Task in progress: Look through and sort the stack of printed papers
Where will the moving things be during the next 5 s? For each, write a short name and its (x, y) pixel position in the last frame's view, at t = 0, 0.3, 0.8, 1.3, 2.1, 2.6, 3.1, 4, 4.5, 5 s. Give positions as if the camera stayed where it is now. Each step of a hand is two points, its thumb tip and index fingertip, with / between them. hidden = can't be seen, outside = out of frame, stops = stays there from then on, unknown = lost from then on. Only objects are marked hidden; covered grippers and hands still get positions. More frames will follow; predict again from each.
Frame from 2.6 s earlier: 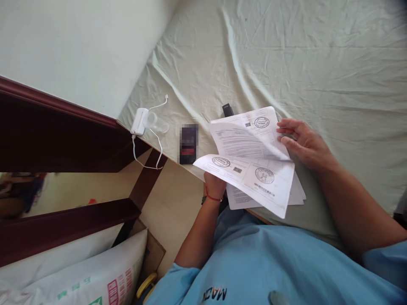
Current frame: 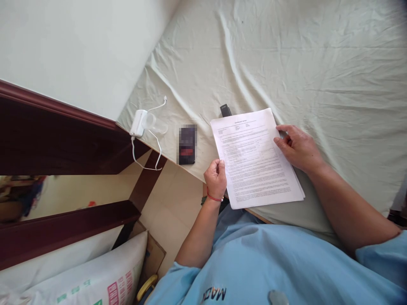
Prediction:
stack of printed white papers: (254, 158) (254, 158) (260, 184) (258, 183) (254, 175) (255, 179) (257, 180) (249, 178) stops
left hand: (222, 160)/(225, 166) (224, 160)/(225, 167) (225, 177)/(225, 182) (222, 178)/(222, 180) (222, 173)/(221, 176) (222, 174)/(221, 178) (222, 176)/(222, 181) (217, 177)/(216, 184) stops
right hand: (276, 139)/(274, 131) (275, 139)/(274, 131) (277, 137)/(276, 127) (273, 136)/(273, 133) (265, 137)/(270, 140) (262, 129)/(265, 131) (258, 125)/(261, 127) (250, 126)/(255, 128) stops

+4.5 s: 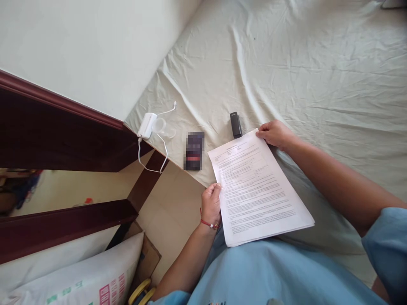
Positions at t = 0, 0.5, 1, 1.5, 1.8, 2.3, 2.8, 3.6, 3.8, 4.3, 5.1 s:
stack of printed white papers: (255, 186) (254, 188) (252, 187) (263, 175) (268, 175) (269, 178) (271, 190) (263, 165) (266, 163) (259, 157) (269, 157)
left hand: (225, 183)/(222, 189) (224, 184)/(222, 190) (219, 179)/(218, 186) (234, 166)/(232, 171) (239, 166)/(238, 172) (238, 168)/(238, 173) (241, 172)/(242, 178) (231, 163)/(231, 172) (234, 164)/(234, 170) (232, 167)/(229, 169) (233, 166)/(231, 166)
right hand: (257, 137)/(262, 138) (257, 138)/(263, 139) (254, 136)/(261, 136) (281, 132)/(282, 133) (292, 128)/(289, 127) (249, 143)/(229, 133) (251, 137)/(241, 127) (280, 136)/(278, 136) (284, 136)/(280, 135) (281, 140)/(278, 135) (303, 126)/(305, 124)

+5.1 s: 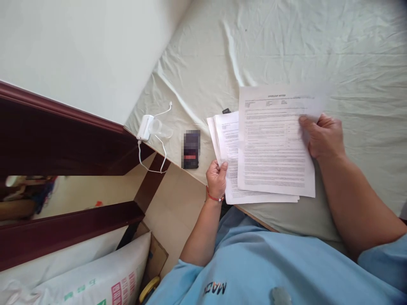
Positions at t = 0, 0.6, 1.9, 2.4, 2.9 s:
stack of printed white papers: (264, 151) (263, 154) (263, 149) (266, 148) (273, 145)
right hand: (297, 116)/(299, 113) (280, 134)/(281, 129) (288, 127)/(292, 118) (292, 121)/(300, 118) (310, 114)/(323, 109)

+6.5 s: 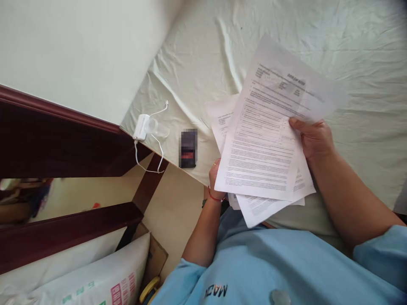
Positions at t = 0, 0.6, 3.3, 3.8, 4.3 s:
stack of printed white papers: (267, 144) (266, 140) (261, 163) (263, 149) (263, 151)
right hand: (287, 122)/(296, 114) (292, 116)/(300, 117) (277, 138)/(277, 132) (284, 120)/(286, 117) (281, 121)/(281, 121)

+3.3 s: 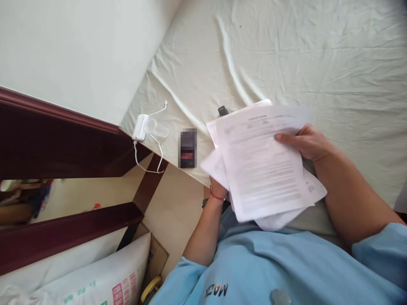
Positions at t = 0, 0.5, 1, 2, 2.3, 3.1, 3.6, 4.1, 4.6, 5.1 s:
stack of printed white papers: (261, 163) (263, 148) (263, 151) (266, 149) (263, 155) (266, 153) (260, 158) (256, 157) (256, 155) (258, 157)
left hand: (232, 164)/(232, 161) (224, 162)/(227, 156) (227, 162)/(223, 153) (224, 161)/(221, 151) (222, 161)/(227, 157) unknown
right hand: (276, 137)/(277, 131) (284, 119)/(286, 116) (280, 121)/(281, 121) (291, 114)/(295, 110) (301, 108)/(297, 108) (286, 120)/(286, 116) (273, 134)/(279, 127) (273, 129)/(282, 109) (275, 126)/(287, 103) (277, 124)/(284, 125)

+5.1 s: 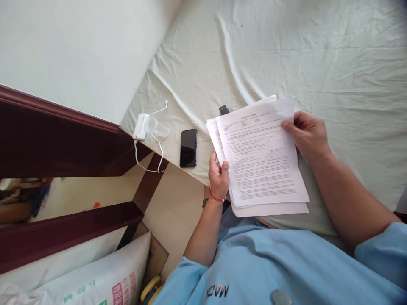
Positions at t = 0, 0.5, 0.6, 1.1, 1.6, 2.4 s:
stack of printed white papers: (259, 157) (261, 158) (261, 158) (260, 153) (260, 158) (262, 167)
left hand: (225, 162)/(217, 148) (224, 162)/(226, 157) (225, 162)/(225, 158) (221, 160)/(222, 159) (224, 162)/(225, 165) (221, 157)/(222, 153)
right hand: (279, 123)/(286, 124) (281, 121)/(287, 122) (280, 122)/(285, 123) (290, 113)/(292, 115) unknown

